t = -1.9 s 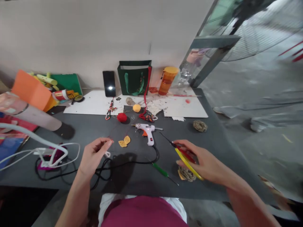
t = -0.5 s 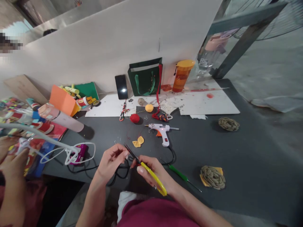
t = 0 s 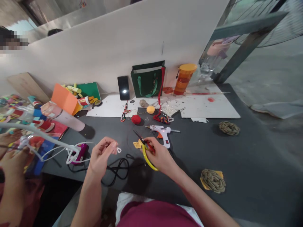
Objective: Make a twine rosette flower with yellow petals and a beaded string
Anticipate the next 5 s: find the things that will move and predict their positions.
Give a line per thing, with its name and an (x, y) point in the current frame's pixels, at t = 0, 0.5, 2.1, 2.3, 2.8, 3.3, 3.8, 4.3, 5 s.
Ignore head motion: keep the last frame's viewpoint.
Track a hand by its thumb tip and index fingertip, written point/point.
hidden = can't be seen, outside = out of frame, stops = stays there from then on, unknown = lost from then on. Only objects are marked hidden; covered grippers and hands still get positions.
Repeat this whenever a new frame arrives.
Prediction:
scissors with red and yellow handles: (147, 150) (134, 149) hidden (128, 136) stops
white beaded string: (118, 149) (106, 120) (128, 172) (124, 196) (119, 166) (125, 171) (134, 178) (178, 196) outside
yellow crocheted petal: (141, 142) (141, 142) (141, 142) (140, 145) (139, 141) (139, 138) (138, 135) stops
left hand: (116, 142)/(115, 148) (106, 110)/(106, 113) (126, 155)/(125, 158) (115, 171)/(116, 171) (124, 154)/(125, 156) (137, 159)/(139, 161) (131, 166)/(131, 172) (181, 178)/(175, 185) (221, 198)/(227, 181)
right hand: (141, 149)/(142, 144) (133, 146)/(131, 143) outside (140, 148)/(140, 146) (131, 139)/(132, 137) (132, 137)/(132, 131) (132, 150)/(123, 155) (170, 201)/(167, 190) (271, 209)/(248, 206)

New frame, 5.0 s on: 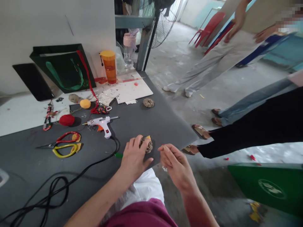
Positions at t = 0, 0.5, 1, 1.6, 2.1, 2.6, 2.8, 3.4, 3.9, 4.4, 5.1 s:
white beaded string: (164, 168) (130, 154) (96, 140) (95, 141) (94, 142) (89, 140) (90, 139) (78, 137) (87, 139) hidden hidden
twine rosette with yellow petals: (147, 144) (132, 136) (91, 131) (94, 138) (87, 137) (83, 135) (83, 135) (65, 137) (80, 138) (85, 137) (94, 134)
left hand: (149, 156)/(150, 142) (134, 142)/(132, 131) (89, 131)/(95, 126) (101, 139)/(98, 134) (88, 134)/(92, 136) (79, 132)/(86, 132) (80, 133)/(83, 130) (60, 134)/(64, 128) (79, 137)/(78, 129) (83, 138)/(83, 129) (85, 130)/(92, 124)
right hand: (164, 146)/(158, 152) (138, 141)/(136, 147) (90, 126)/(88, 131) (92, 134)/(85, 134) (94, 131)/(85, 130) (88, 138)/(91, 127) (88, 140)/(89, 128) (86, 142)/(83, 132) (82, 143)/(87, 142) (84, 136)/(89, 143) (90, 131)/(98, 137)

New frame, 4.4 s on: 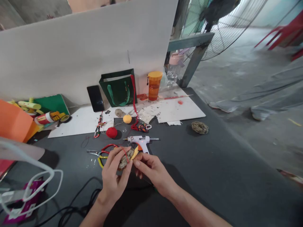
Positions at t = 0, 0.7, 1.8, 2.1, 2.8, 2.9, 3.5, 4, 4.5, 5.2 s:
twine rosette with yellow petals: (128, 157) (134, 155) (126, 154) (128, 152) (129, 155) (128, 154) (130, 154) (133, 152) (142, 153) (166, 170)
left hand: (128, 160)/(129, 150) (128, 149)/(134, 143) (132, 158)/(128, 143) (130, 155)/(129, 140) (128, 155)/(130, 144) (127, 153)/(129, 142) (115, 144)/(127, 140) (125, 153)/(134, 151) (126, 158)/(134, 146) (155, 180)/(156, 188)
right hand: (133, 161)/(133, 167) (137, 155)/(142, 162) (131, 151)/(136, 162) (131, 154)/(136, 162) (135, 147)/(136, 157) (135, 147)/(136, 156) (132, 154)/(136, 156) (136, 152)/(137, 155) (141, 150)/(140, 156) (167, 165)/(161, 163)

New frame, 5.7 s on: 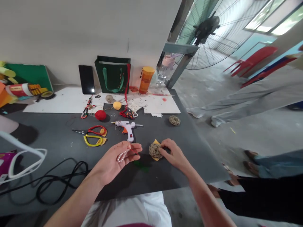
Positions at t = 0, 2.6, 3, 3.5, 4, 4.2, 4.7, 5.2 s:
white beaded string: (123, 154) (121, 179) (120, 182) (118, 177) (122, 169) (118, 175) (112, 169) (113, 171)
left hand: (131, 144)/(130, 149) (114, 179)/(118, 174) (116, 168)/(117, 173) (110, 167)/(113, 173) (113, 165)/(113, 173) (111, 163)/(110, 176) (98, 160)/(97, 167) (100, 160)/(100, 169)
right hand: (159, 149)/(162, 150) (119, 166)/(120, 171) (118, 172)/(117, 174) (116, 166)/(117, 172) (122, 159)/(120, 166) (124, 158)/(125, 166) (133, 156)/(135, 162) (128, 158)/(127, 165)

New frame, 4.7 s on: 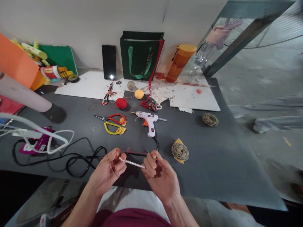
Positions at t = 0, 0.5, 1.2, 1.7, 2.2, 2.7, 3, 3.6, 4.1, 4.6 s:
white beaded string: (132, 163) (133, 166) (138, 168) (137, 162) hidden hidden hidden hidden hidden (191, 185)
left hand: (118, 151)/(117, 158) (121, 153)/(120, 160) (139, 157)/(138, 165) (139, 154)/(138, 160) (144, 163)/(147, 171) (156, 172)/(151, 180) (160, 171)/(154, 179) (159, 166)/(155, 172) (167, 176)/(168, 184) (191, 183)/(193, 185)
right hand: (157, 155)/(157, 161) (150, 156)/(148, 163) (146, 151)/(143, 155) (149, 151)/(143, 152) (135, 147)/(129, 149) (157, 148)/(150, 148) (190, 150)/(182, 149) (152, 169)/(151, 172) (172, 178)/(170, 178) (199, 179)/(191, 183)

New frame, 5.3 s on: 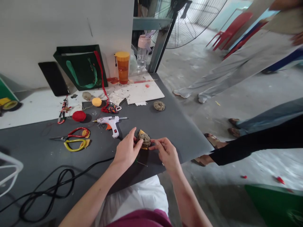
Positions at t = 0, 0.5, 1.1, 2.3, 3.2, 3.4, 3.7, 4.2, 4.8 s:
white beaded string: (163, 164) (153, 160) hidden (115, 146) (109, 162) (108, 166) (109, 163) (108, 163) (106, 164)
twine rosette with yellow petals: (144, 139) (129, 143) (99, 148) (95, 136) (94, 145) (96, 145) (95, 143) stops
green-handled crochet hook: (136, 161) (136, 161) (136, 161) (136, 161) (137, 161) (137, 161) (138, 161) (148, 154) (115, 151)
left hand: (142, 140)/(137, 129) (129, 142)/(128, 131) (95, 141)/(103, 149) (93, 140)/(96, 137) (97, 152)/(98, 135) (98, 153)/(99, 136) (98, 151)/(98, 135) stops
right hand: (155, 140)/(154, 144) (146, 139)/(148, 145) (97, 144)/(101, 147) (102, 146)/(102, 151) (101, 157)/(102, 152) (109, 159)/(106, 156) (129, 159)/(130, 160) (142, 156)/(142, 158) (105, 153)/(105, 159)

